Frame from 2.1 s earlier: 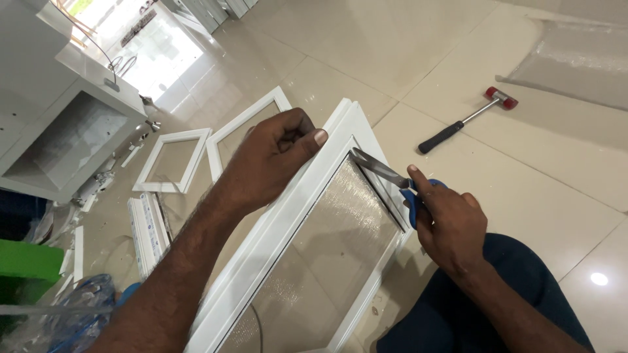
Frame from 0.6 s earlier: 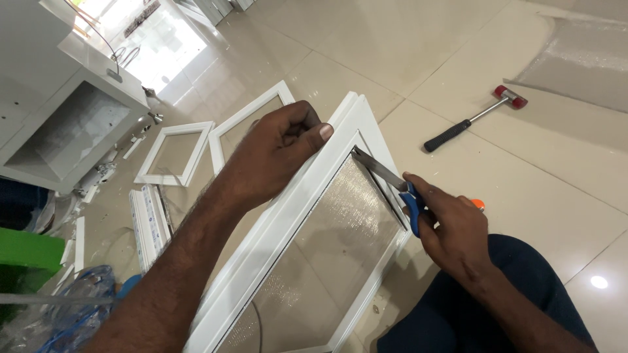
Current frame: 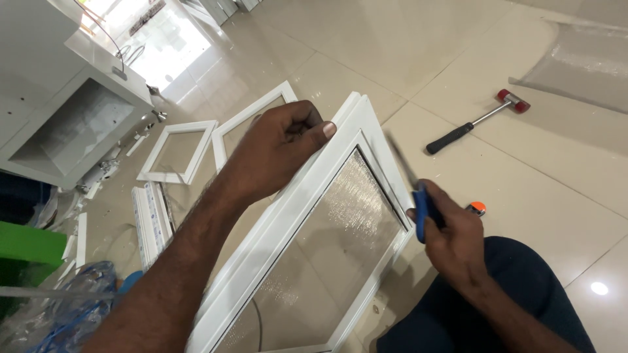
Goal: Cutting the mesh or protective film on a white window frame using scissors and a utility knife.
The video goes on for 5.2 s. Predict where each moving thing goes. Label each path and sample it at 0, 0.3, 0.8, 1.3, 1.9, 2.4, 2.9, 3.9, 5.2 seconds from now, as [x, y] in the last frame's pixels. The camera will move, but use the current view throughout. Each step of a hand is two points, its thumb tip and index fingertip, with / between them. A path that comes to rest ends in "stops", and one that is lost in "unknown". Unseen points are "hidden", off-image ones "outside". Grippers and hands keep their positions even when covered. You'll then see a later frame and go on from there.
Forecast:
blue-handled scissors: [419, 190] [415, 198] [410, 192] [409, 193] [413, 192] [382, 230] [379, 237] [375, 235] [351, 232]
left hand: [332, 128]/[317, 147] [333, 128]/[320, 146] [332, 129]/[320, 147] [333, 128]/[321, 146] [335, 126]/[318, 142] [321, 119]/[305, 136] [316, 116]/[309, 132] [298, 116]/[283, 135] [304, 114]/[291, 132]
right hand: [424, 214]/[423, 179] [411, 222]/[421, 184] [422, 219]/[415, 182] [420, 221]/[413, 182] [412, 211]/[417, 185] [395, 260]/[385, 217] [396, 270]/[382, 224] [379, 260]/[379, 223] [349, 250]/[352, 224]

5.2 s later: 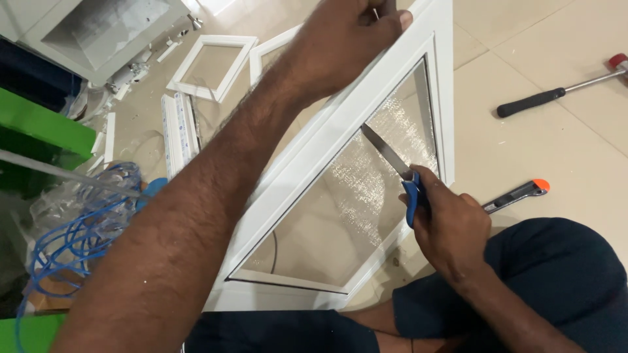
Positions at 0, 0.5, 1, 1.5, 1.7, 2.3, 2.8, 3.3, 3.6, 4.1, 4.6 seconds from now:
blue-handled scissors: [410, 177] [431, 175] [429, 178] [458, 172] [497, 166] [441, 189] [459, 177] [497, 184] [457, 190] [439, 184] [420, 178]
left hand: [405, 14]/[379, 37] [411, 18]/[380, 45] [410, 16]/[383, 45] [413, 16]/[386, 46] [413, 16]/[386, 44] [415, 15]/[387, 45] [414, 14]/[393, 36] [403, 13]/[394, 37] [405, 13]/[396, 37] [397, 9]/[392, 33] [394, 14]/[389, 28]
right hand: [402, 195]/[413, 168] [425, 201]/[440, 165] [442, 210]/[441, 169] [486, 229]/[491, 178] [513, 210]/[516, 162] [461, 230]/[455, 179] [505, 224]/[495, 175] [493, 224]/[513, 189] [480, 245]/[480, 187] [456, 220]/[452, 173] [430, 205]/[431, 173]

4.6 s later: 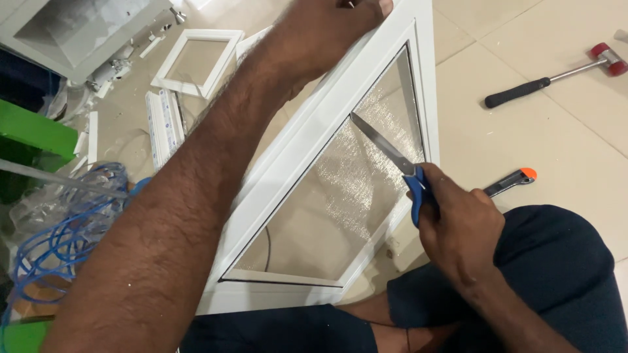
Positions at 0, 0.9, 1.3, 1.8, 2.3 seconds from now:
blue-handled scissors: [411, 172] [410, 174] [405, 170] [417, 169] [543, 145]
large white window frame with mesh: [343, 184] [348, 189] [350, 185] [349, 186] [346, 200]
left hand: [381, 6]/[376, 21] [393, 8]/[368, 40] [389, 6]/[370, 35] [383, 5]/[385, 12] [404, 48]/[385, 52]
right hand: [421, 198]/[421, 167] [422, 204]/[420, 163] [413, 200]/[415, 160] [416, 190]/[424, 159] [508, 173]/[522, 151]

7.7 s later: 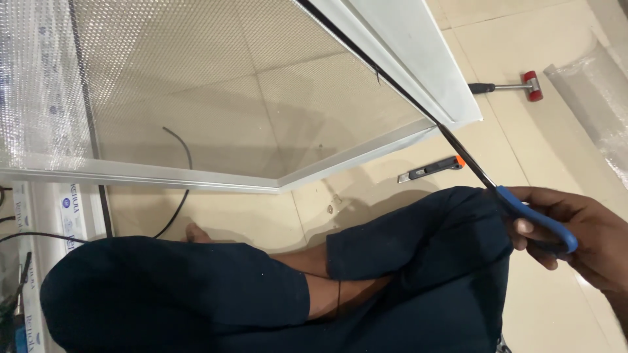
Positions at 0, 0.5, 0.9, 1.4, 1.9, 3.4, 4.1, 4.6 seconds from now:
blue-handled scissors: [498, 192] [495, 196] [483, 193] [407, 172] [386, 167] [376, 163] [370, 160] [393, 163]
large white window frame with mesh: hidden hidden hidden [237, 73] [228, 72] [220, 77] [223, 79] [214, 75]
right hand: [517, 220]/[504, 203] [509, 230]/[499, 207] [476, 223]/[471, 203] [418, 217]/[417, 176] [396, 206]/[388, 172] [382, 207]/[359, 179] [384, 202]/[348, 174] [396, 204]/[370, 173]

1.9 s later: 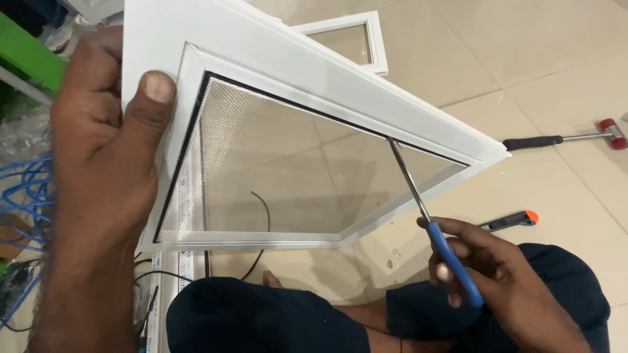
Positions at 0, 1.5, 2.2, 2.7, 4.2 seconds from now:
blue-handled scissors: [431, 226] [418, 222] [408, 220] [432, 221] [436, 205]
left hand: [168, 80]/[167, 56] [158, 85]/[155, 59] [157, 84]/[155, 64] [144, 82]/[138, 56] [154, 88]/[150, 69]
right hand: [445, 263]/[435, 231] [425, 263]/[404, 237] [423, 257]/[391, 233] [437, 260]/[414, 231] [451, 263]/[457, 201]

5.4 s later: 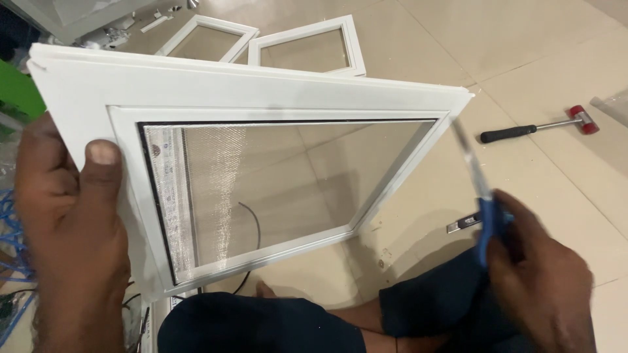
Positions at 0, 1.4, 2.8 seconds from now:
blue-handled scissors: [486, 199] [483, 204] [512, 210]
large white window frame with mesh: [280, 186] [299, 195] [348, 157]
left hand: [108, 142]/[96, 113] [138, 179]/[121, 153] [222, 179]/[210, 154]
right hand: [492, 243]/[507, 199] [508, 258]/[510, 207] [504, 255]/[521, 221]

